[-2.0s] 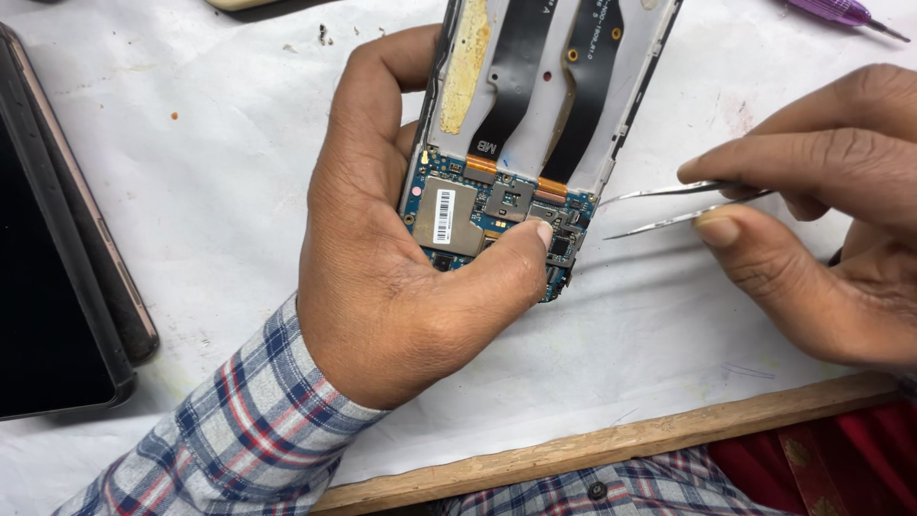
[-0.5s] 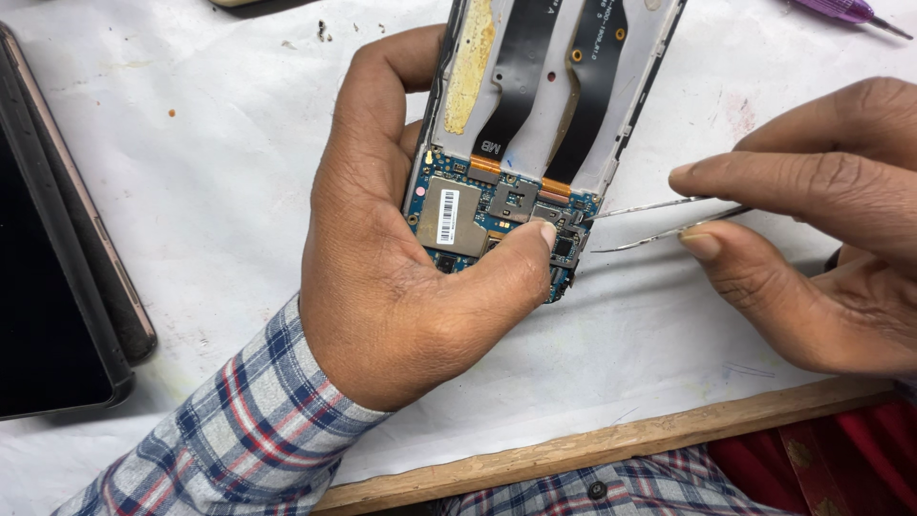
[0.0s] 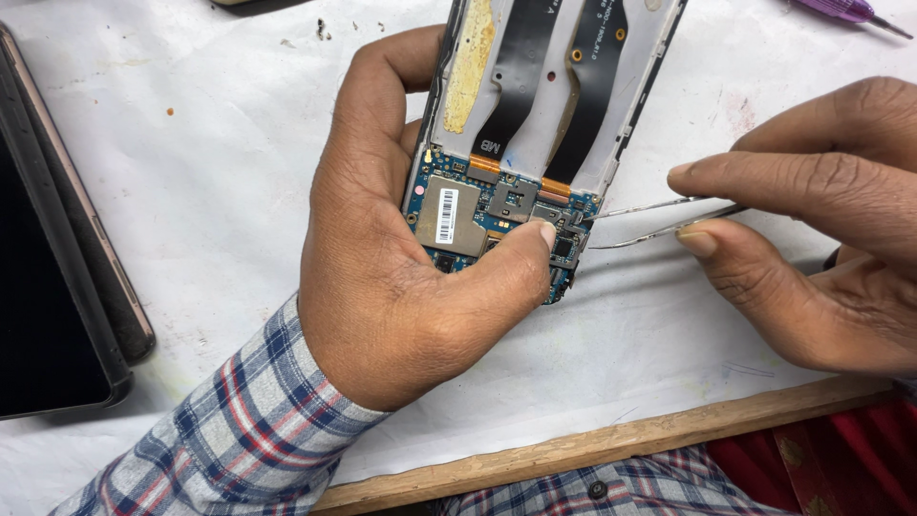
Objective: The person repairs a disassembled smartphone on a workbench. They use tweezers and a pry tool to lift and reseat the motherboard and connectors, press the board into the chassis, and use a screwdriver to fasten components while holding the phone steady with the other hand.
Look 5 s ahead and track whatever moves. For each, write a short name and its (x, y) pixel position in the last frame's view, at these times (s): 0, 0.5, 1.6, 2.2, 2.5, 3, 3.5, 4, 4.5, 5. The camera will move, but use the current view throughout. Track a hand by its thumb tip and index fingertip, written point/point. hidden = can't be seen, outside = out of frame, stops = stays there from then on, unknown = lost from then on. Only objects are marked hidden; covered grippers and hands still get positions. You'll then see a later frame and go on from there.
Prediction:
disassembled smartphone with blue motherboard: (539, 106) (540, 137) (380, 310) (380, 310) (380, 310) (380, 310) (384, 296) (382, 257) (343, 259) (344, 245)
curved metal tweezers: (731, 206) (769, 211) (594, 363) (588, 217) (594, 211) (602, 209) (607, 234) (614, 279) (635, 305) (571, 315)
left hand: (530, 230)/(484, 47) (518, 287)/(470, 135) outside outside outside outside (315, 514)/(352, 407) (405, 502)/(350, 288) (423, 502)/(355, 277) (386, 472)/(349, 268)
right hand: (687, 246)/(695, 179) (706, 245)/(718, 179) (539, 388)/(577, 317) (561, 267)/(578, 244) (573, 257)/(589, 231) (579, 252)/(598, 226) (582, 280)/(599, 222) (573, 310)/(606, 244) (577, 327)/(593, 276) (547, 333)/(546, 278)

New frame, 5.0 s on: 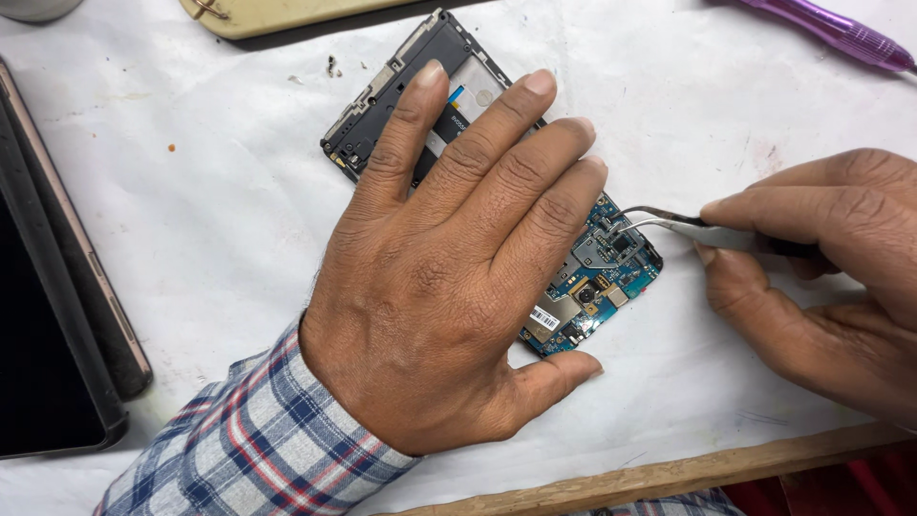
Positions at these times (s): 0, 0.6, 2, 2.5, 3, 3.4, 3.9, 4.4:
curved metal tweezers: (752, 241) (745, 240) (742, 237) (793, 165) (800, 167) (779, 161) (774, 159) (773, 156)
left hand: (604, 376)/(596, 169) (597, 376)/(593, 174) (590, 381)/(587, 178) (597, 395)/(589, 180) (588, 375)/(583, 206) (587, 368)/(586, 238) (589, 376)/(602, 243) (584, 377)/(594, 251)
right hand: (715, 262)/(728, 204) (710, 265)/(720, 208) (709, 265)/(718, 208) (809, 190)/(802, 152) (847, 166)/(753, 155) (785, 168)/(712, 152) (774, 167)/(708, 155) (779, 163)/(707, 151)

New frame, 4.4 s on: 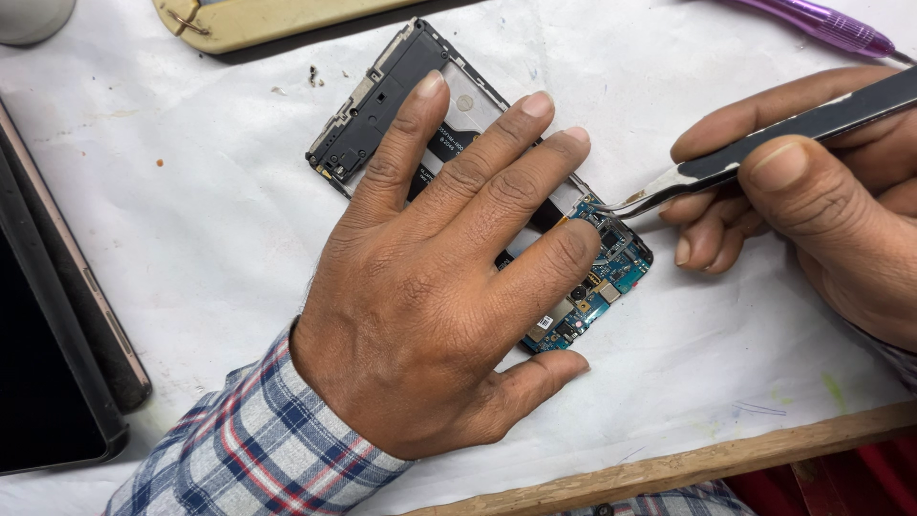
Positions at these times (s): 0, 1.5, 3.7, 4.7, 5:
curved metal tweezers: (764, 148) (755, 151) (754, 155) (750, 158) (751, 163)
right hand: (769, 154)/(699, 145) (752, 162)/(690, 147) (742, 167)/(688, 155) (736, 170)/(683, 157) (739, 175)/(686, 161)

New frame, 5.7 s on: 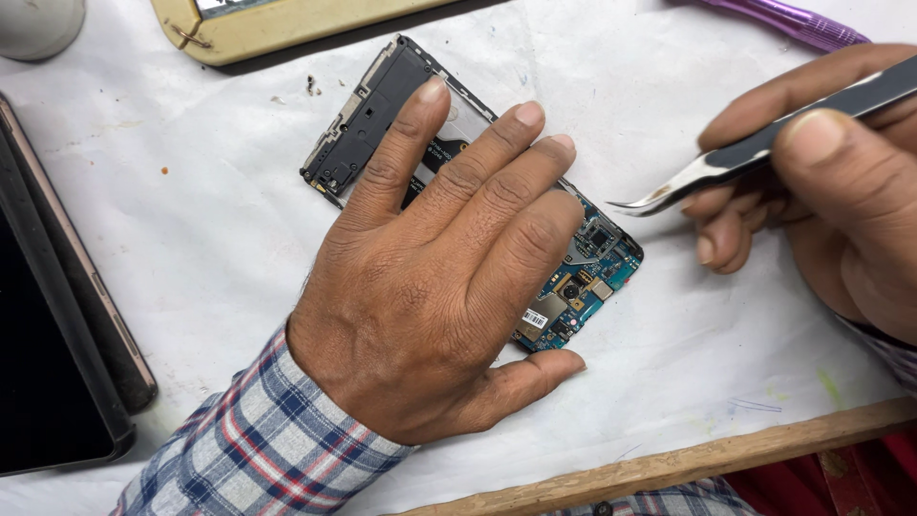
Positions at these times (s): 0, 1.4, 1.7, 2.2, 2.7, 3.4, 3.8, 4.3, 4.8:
disassembled smartphone with blue motherboard: (471, 195) (464, 207) (464, 207) (464, 207) (482, 205) (460, 153) (464, 99) (465, 92) (473, 99)
curved metal tweezers: (774, 140) (777, 169) (765, 173) (716, 142) stops
left hand: (587, 369)/(568, 209) (552, 355)/(565, 204) (479, 328)/(460, 252) (460, 347)/(389, 372) (490, 422)/(383, 495) (584, 394)/(587, 325) (541, 324)/(516, 209) (530, 297)/(507, 187) (528, 306)/(506, 198)
right hand: (811, 122)/(734, 132) (735, 168)/(753, 118) (745, 160)/(754, 104) (526, 419)/(585, 279) (561, 405)/(627, 262) (596, 386)/(682, 183) (639, 354)/(692, 196) (662, 257)/(647, 192) (676, 274)/(648, 233)

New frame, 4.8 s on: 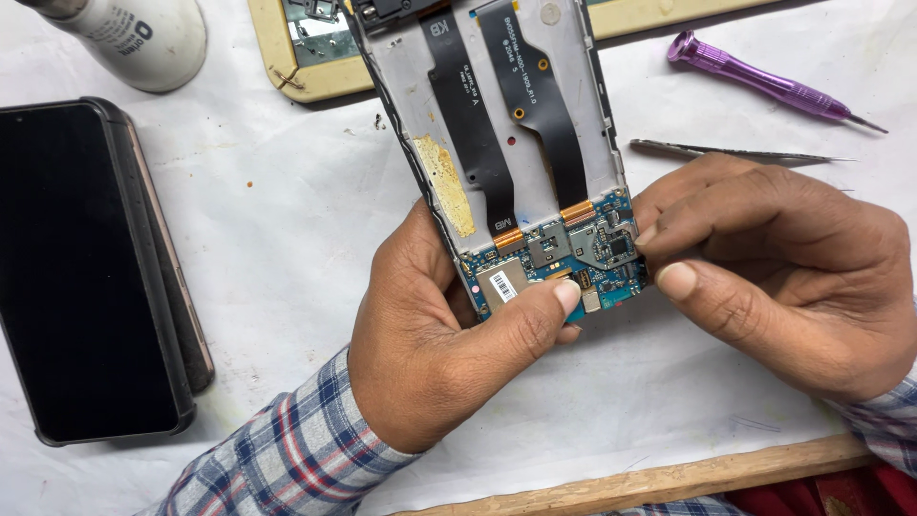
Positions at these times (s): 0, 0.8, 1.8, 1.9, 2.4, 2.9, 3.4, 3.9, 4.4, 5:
disassembled smartphone with blue motherboard: (507, 129) (515, 135) (517, 140) (517, 139) (497, 158) (495, 160) (468, 150) (463, 143) (451, 134) (430, 118)
curved metal tweezers: (738, 153) (738, 153) (738, 153) (738, 153) (738, 153) (738, 153) (738, 153) outside (820, 199) (825, 284)
left hand: (556, 295)/(538, 209) (561, 311)/(545, 215) (551, 318)/(541, 218) (549, 320)/(538, 220) (554, 322)/(555, 268) (553, 326)/(554, 267) (549, 322)/(552, 257) (555, 324)/(551, 252) (566, 320)/(558, 233) (559, 305)/(544, 235)
right hand: (683, 280)/(658, 242) (672, 303)/(652, 286) (648, 288)/(655, 265) (650, 285)/(655, 263) (645, 279)/(651, 258) (638, 286)/(647, 248) (747, 178)/(788, 109) (872, 134)/(853, 130) (878, 151)/(909, 149) (824, 203)/(745, 239)

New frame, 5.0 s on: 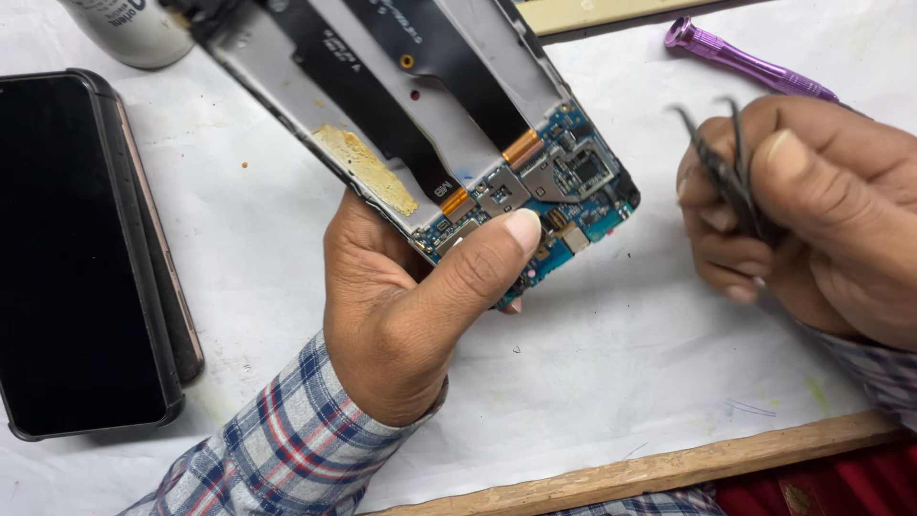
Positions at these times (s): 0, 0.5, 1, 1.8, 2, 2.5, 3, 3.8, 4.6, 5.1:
disassembled smartphone with blue motherboard: (407, 89) (379, 85) (376, 90) (380, 92) (380, 93) (376, 99) (376, 104) (376, 107) (374, 118) (373, 119)
curved metal tweezers: (742, 193) (689, 254) (665, 249) (659, 245) (655, 239) (646, 225) (649, 228) (645, 229) (639, 216) (631, 209)
left hand: (518, 232)/(507, 175) (526, 211)/(514, 174) (524, 215)/(515, 180) (521, 218)/(515, 192) (518, 220)/(514, 194) (520, 225)/(515, 189) (523, 223)/(519, 192) (521, 230)/(516, 189) (527, 228)/(518, 187) (530, 231)/(521, 189)
right hand: (762, 156)/(697, 195) (712, 246)/(665, 249) (695, 247)/(650, 250) (682, 247)/(651, 251) (677, 245)/(655, 246) (660, 233)/(643, 236) (666, 238)/(649, 240) (670, 220)/(638, 234) (649, 214)/(631, 226) (640, 208)/(631, 217)

